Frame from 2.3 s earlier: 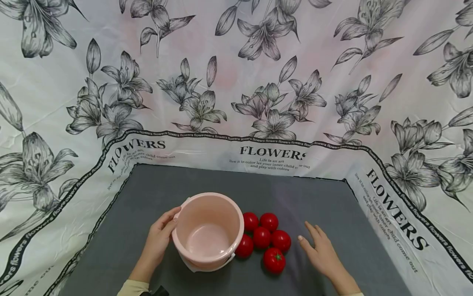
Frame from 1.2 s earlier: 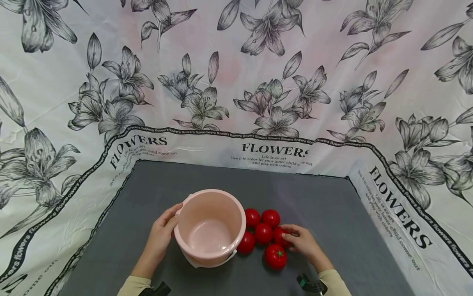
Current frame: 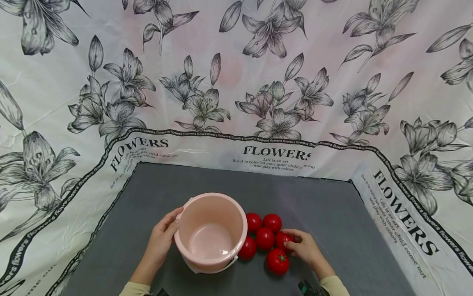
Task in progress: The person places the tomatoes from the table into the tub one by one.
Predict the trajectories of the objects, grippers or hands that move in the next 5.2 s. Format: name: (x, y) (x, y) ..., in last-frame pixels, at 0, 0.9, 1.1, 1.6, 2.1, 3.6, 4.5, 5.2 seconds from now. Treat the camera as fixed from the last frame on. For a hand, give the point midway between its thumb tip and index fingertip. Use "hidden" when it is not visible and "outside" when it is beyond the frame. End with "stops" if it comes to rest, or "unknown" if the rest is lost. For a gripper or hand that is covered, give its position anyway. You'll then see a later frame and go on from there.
red tomato: (284, 241) (292, 235) (292, 232) (291, 226) (290, 220) (204, 218) (197, 246) (198, 248)
red tomato: (278, 262) (283, 254) (286, 253) (290, 249) (294, 242) stops
right hand: (285, 236) (294, 230) (295, 227) (294, 220) (292, 214) (203, 216) (197, 251) (203, 259)

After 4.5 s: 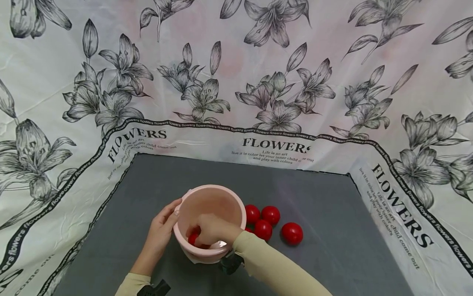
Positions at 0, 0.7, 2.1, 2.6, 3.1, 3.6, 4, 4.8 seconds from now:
red tomato: (197, 238) (197, 240) (220, 240) stops
right hand: (196, 242) (202, 251) (268, 179) (308, 185) (312, 205) (298, 221) (293, 227) (291, 227)

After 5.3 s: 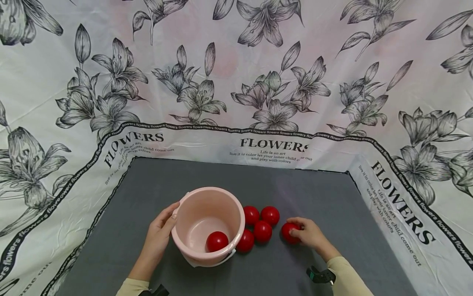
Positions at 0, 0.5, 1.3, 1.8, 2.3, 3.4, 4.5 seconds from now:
red tomato: (291, 233) (293, 214) (257, 183) (217, 202) (197, 234) (197, 243) (200, 244)
right hand: (291, 226) (293, 209) (258, 179) (218, 198) (195, 232) (198, 248) (208, 229)

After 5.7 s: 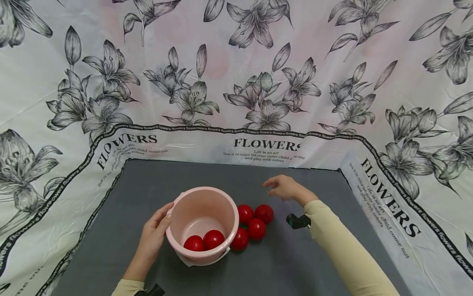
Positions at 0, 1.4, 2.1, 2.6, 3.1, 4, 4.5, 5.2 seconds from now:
red tomato: (264, 214) (262, 213) (262, 213) (265, 208) (268, 190) (238, 174) (218, 192) (204, 226)
right hand: (269, 190) (260, 209) (260, 209) (264, 204) (267, 184) (237, 171) (217, 190) (203, 226)

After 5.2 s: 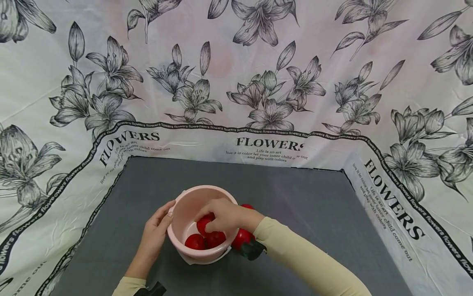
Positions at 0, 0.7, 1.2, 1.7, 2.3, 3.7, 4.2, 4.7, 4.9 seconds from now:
red tomato: (206, 225) (204, 238) stops
right hand: (205, 225) (204, 241) (204, 244) (203, 241) (204, 234) (288, 195) (290, 206) (273, 215) (267, 219)

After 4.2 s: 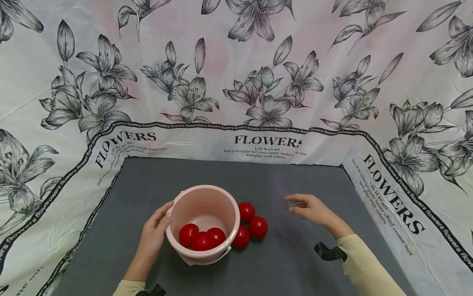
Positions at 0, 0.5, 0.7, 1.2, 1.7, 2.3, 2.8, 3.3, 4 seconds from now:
red tomato: (258, 227) (258, 227) (258, 227) (258, 229) (257, 228) (257, 228) (262, 222) (269, 212) (261, 188)
right hand: (289, 204) (273, 214) (267, 217) (257, 223) (255, 225) (257, 224) (261, 219) (268, 206) (261, 184)

